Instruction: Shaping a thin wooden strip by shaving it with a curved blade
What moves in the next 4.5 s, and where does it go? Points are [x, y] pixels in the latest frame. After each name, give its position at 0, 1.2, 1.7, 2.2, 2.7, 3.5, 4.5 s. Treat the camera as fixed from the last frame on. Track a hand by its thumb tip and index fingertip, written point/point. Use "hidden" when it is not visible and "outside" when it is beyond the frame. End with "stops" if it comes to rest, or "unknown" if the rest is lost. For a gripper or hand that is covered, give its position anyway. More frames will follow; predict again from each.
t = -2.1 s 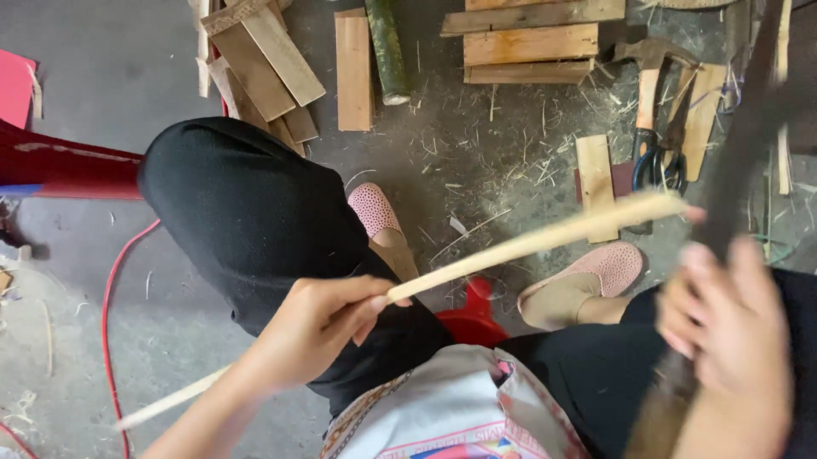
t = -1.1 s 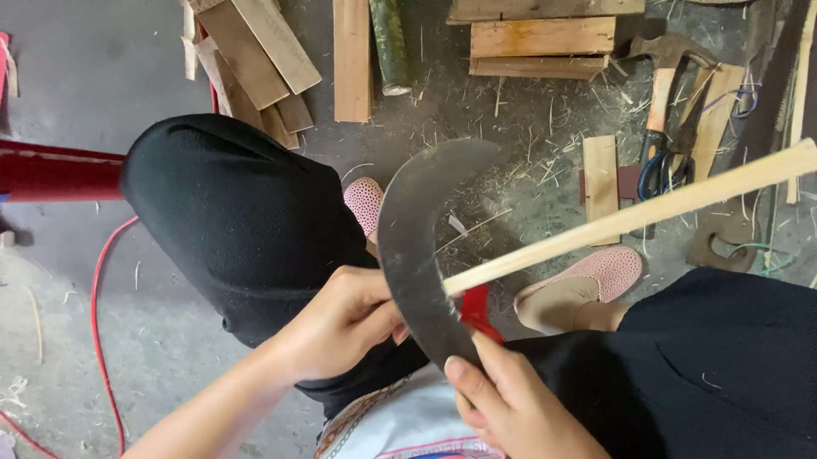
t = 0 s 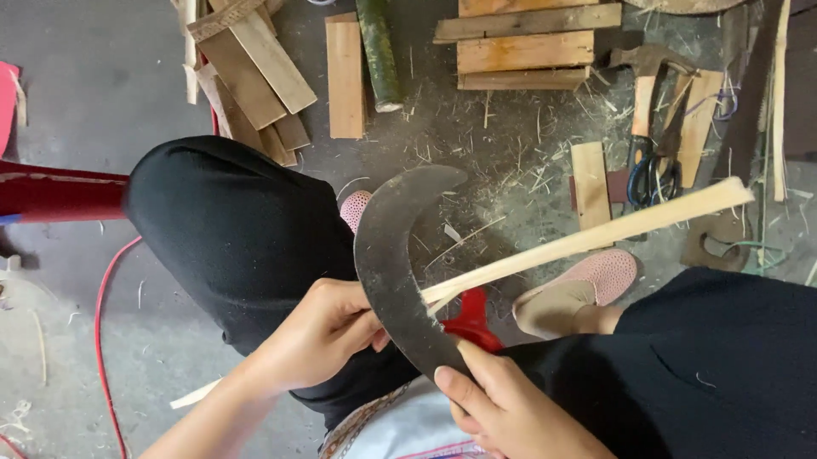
thin wooden strip: [462, 283] [487, 252] [474, 291] [408, 248] [410, 262] [32, 87] [384, 355]
curved blade with wooden handle: [411, 325] [470, 293] [432, 319] [644, 253] [529, 280] [490, 294] [516, 332]
left hand: [385, 317]/[397, 327] [435, 284]/[447, 294] [415, 322]/[414, 327] [422, 273]/[440, 263] [406, 283]/[425, 252] [203, 239]/[107, 153] [110, 339]/[122, 310]
right hand: [456, 370]/[444, 369] [478, 339]/[477, 264] [459, 371]/[447, 315] [614, 335]/[596, 337] [523, 283]/[533, 252] [491, 331]/[496, 282] [681, 310]/[652, 279]

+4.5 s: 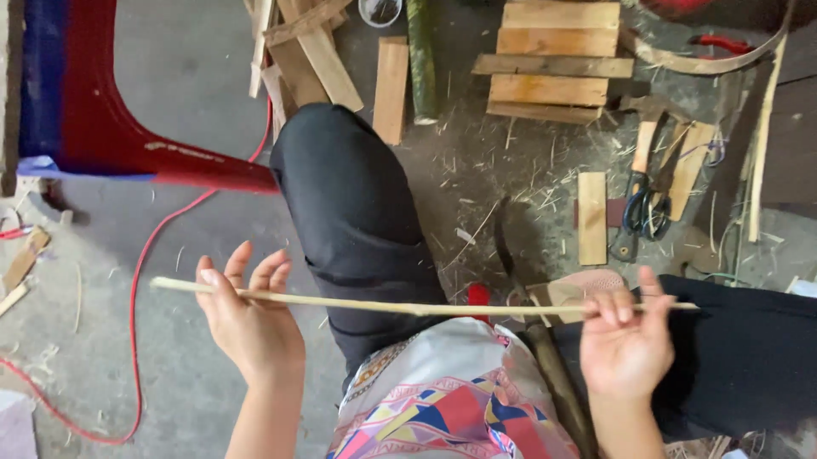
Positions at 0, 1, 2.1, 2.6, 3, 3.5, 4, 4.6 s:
thin wooden strip: [424, 310] [459, 336] [65, 170] [359, 255] [388, 278] [436, 240] [448, 200] [494, 169]
curved blade with wooden handle: [529, 312] [529, 312] [530, 265] [632, 310] [702, 303] [722, 198] [700, 121] [487, 222]
left hand: [209, 271]/[209, 253] [298, 258]/[276, 221] [208, 182]/[198, 98] [372, 262]/[374, 242] [393, 307]/[386, 274] [442, 264]/[443, 221] [445, 219]/[446, 202] [454, 216]/[472, 210]
right hand: [669, 297]/[647, 271] [665, 283]/[663, 274] [521, 313]/[546, 276] [665, 354]/[609, 315] [774, 402]/[674, 263] outside/[664, 154] [737, 149]/[615, 107] [509, 270]/[475, 244]

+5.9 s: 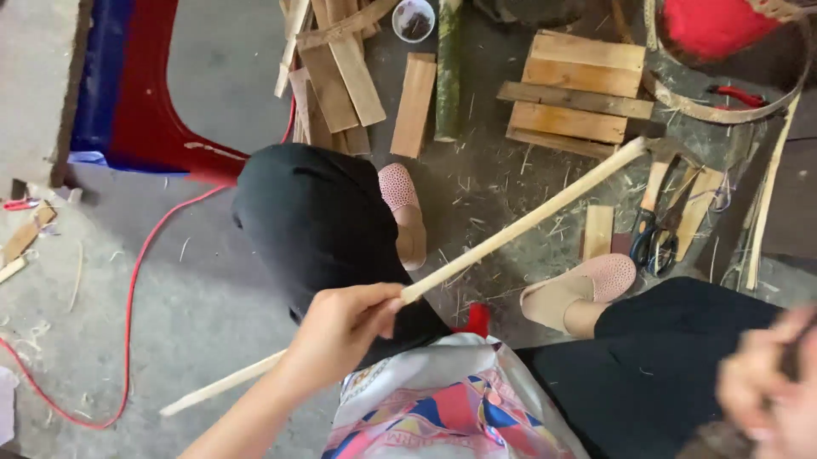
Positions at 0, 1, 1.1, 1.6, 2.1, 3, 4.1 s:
thin wooden strip: [411, 293] [522, 319] [522, 315] [526, 318] [534, 325] [474, 305] [471, 301]
curved blade with wooden handle: [785, 370] [509, 335] [507, 341] [489, 340] [452, 351] [499, 318] [504, 316]
left hand: [386, 319]/[404, 309] [469, 342]/[486, 340] [472, 340]/[486, 345] [474, 333]/[481, 341] [441, 348]/[453, 349] [459, 316]/[466, 300] [459, 321]/[453, 313]
right hand: [781, 348]/[769, 330] [529, 376]/[517, 320] [525, 382]/[515, 328] [505, 375]/[499, 321] [497, 377]/[494, 337] [507, 348]/[513, 293] [495, 348]/[497, 295]

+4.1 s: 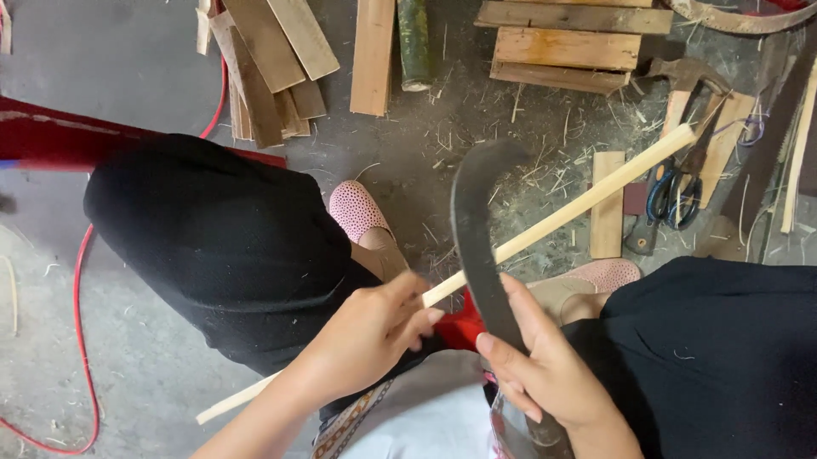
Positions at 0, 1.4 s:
thin wooden strip: [447, 288] [361, 339]
curved blade with wooden handle: [492, 300] [725, 270]
left hand: [435, 315]/[427, 305] [350, 356]/[357, 359]
right hand: [482, 342]/[481, 273] [690, 282]/[676, 295]

